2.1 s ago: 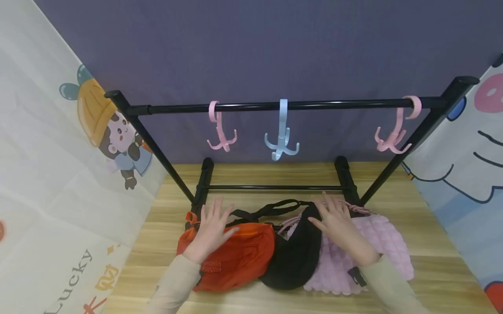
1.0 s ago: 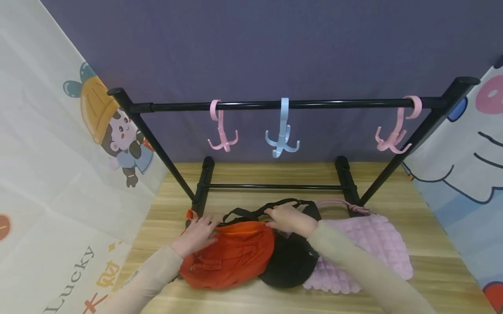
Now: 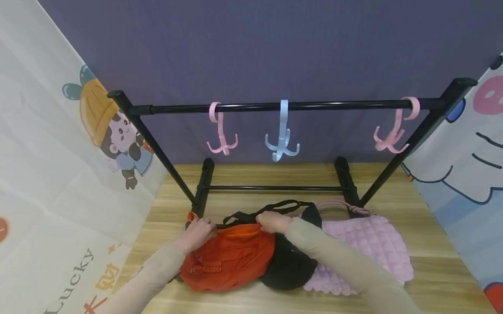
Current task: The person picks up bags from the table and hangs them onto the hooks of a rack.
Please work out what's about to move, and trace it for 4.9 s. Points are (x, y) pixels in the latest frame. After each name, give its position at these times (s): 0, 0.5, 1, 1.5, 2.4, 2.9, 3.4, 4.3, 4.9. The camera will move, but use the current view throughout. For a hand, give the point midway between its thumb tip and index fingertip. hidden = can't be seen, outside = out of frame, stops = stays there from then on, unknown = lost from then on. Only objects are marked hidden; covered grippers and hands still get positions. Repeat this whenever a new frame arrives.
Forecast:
orange waist bag: (229, 259) (228, 258) (227, 259) (231, 257) (235, 250) (240, 248) (238, 236) (233, 210) (228, 195)
left hand: (216, 234) (213, 232) (211, 227) (208, 223) (205, 224) (210, 224) (208, 213) (197, 170) (191, 143)
right hand: (263, 231) (263, 229) (263, 227) (262, 222) (261, 216) (261, 212) (257, 201) (249, 167) (247, 147)

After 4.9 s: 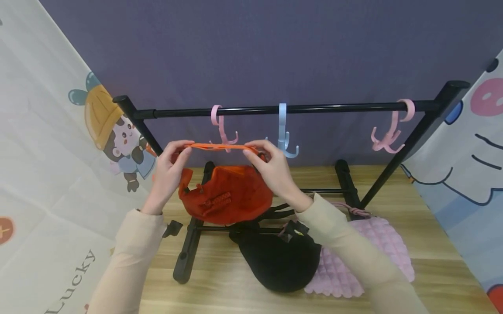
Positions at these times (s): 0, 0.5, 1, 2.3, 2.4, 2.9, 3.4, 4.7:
left hand: (191, 145) (195, 133) (198, 133) (199, 135) (200, 136) (202, 140) (204, 146) (211, 156)
right hand: (246, 149) (245, 143) (244, 145) (243, 146) (244, 146) (246, 147) (246, 150) (251, 161)

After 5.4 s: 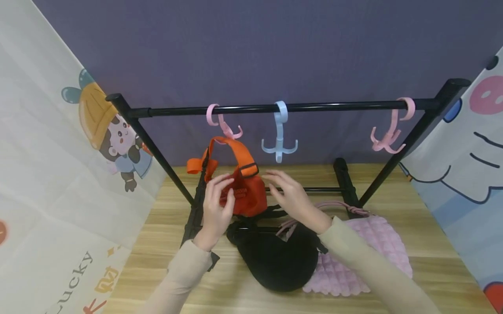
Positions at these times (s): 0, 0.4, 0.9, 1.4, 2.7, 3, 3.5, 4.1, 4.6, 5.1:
black crescent shoulder bag: (280, 263) (280, 263) (280, 263) (280, 263) (281, 263) (280, 263) (279, 268) (279, 271) (281, 275) (281, 278)
left hand: (233, 185) (261, 210) (281, 227) (277, 229) (259, 232) (257, 230) (255, 235) (252, 232) (248, 226) (245, 220)
right hand: (268, 182) (283, 189) (291, 196) (292, 202) (299, 213) (298, 214) (296, 216) (294, 215) (291, 215) (290, 214)

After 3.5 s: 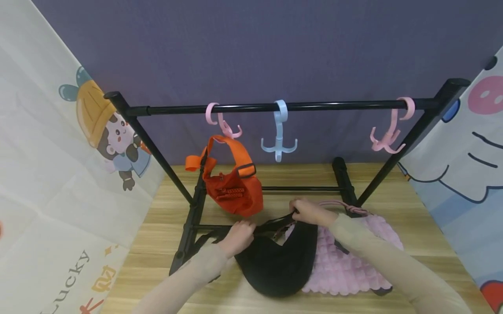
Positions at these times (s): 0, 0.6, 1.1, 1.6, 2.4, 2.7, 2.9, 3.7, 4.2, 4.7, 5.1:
black crescent shoulder bag: (278, 267) (279, 270) (281, 275) (280, 278) (279, 271) (276, 259) (274, 248) (279, 219) (277, 205) (276, 200) (275, 200)
left hand: (254, 234) (251, 231) (248, 226) (245, 219) (244, 211) (242, 207) (242, 203) (250, 180) (249, 162) (251, 156) (252, 157)
right hand: (295, 215) (294, 215) (291, 214) (289, 213) (294, 213) (297, 207) (299, 201) (310, 163) (308, 143) (304, 132) (303, 132)

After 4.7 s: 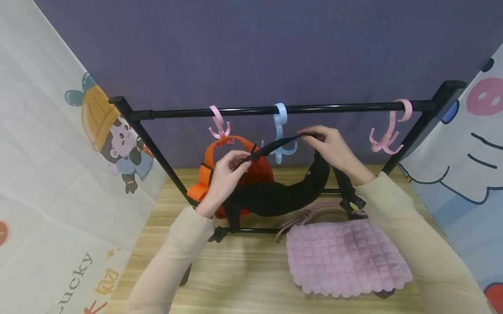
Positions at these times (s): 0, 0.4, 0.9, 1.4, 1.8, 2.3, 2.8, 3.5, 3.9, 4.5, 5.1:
left hand: (252, 158) (253, 159) (253, 157) (252, 157) (253, 161) (254, 165) (257, 167) (265, 172) (267, 174) (268, 180) (296, 207)
right hand: (304, 134) (303, 134) (305, 130) (306, 128) (305, 131) (304, 140) (304, 145) (301, 151) (303, 150) (315, 158) (333, 177)

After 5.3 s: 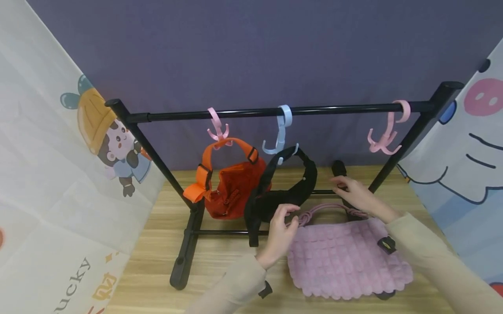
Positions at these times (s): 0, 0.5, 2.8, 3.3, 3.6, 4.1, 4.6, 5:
left hand: (302, 214) (309, 220) (313, 223) (318, 225) (319, 226) (314, 226) stops
right hand: (335, 185) (345, 197) unknown

